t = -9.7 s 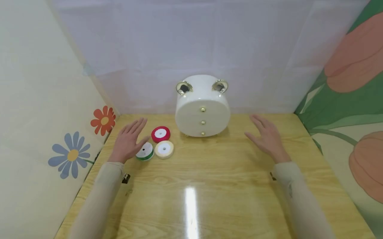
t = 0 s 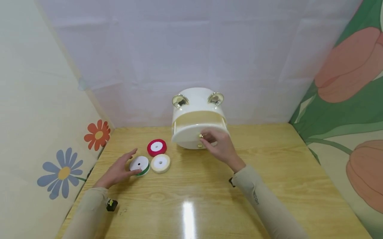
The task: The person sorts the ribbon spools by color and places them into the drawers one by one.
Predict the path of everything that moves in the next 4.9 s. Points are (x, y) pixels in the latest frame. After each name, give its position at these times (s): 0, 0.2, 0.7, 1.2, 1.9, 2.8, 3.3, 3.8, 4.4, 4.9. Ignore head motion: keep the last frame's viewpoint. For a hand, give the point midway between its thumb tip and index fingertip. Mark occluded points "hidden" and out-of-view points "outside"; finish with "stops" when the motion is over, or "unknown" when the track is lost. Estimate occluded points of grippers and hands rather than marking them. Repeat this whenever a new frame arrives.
green ribbon spool: (139, 166) (139, 166) (140, 166) (140, 165) (141, 165) (141, 161) (140, 156) (145, 145) (156, 132) (164, 128)
left hand: (134, 159) (135, 161) (137, 164) (138, 164) (138, 164) (138, 160) (137, 155) (142, 145) (152, 133) (160, 128)

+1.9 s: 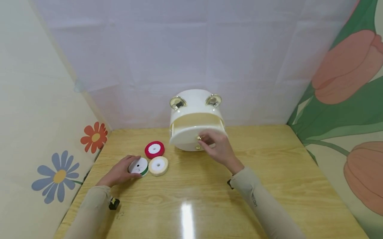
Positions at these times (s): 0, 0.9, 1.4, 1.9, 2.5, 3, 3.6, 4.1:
green ribbon spool: (138, 167) (138, 164) (138, 158) (143, 147) (153, 134) (162, 130) stops
left hand: (136, 166) (135, 163) (134, 157) (139, 147) (150, 135) (158, 130) (160, 129) (160, 128)

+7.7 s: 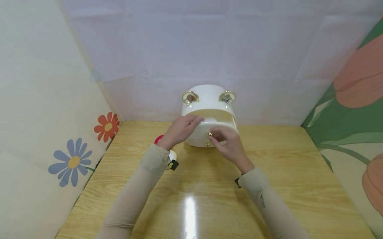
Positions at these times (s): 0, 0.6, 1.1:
left hand: (197, 120) (190, 111) (181, 101)

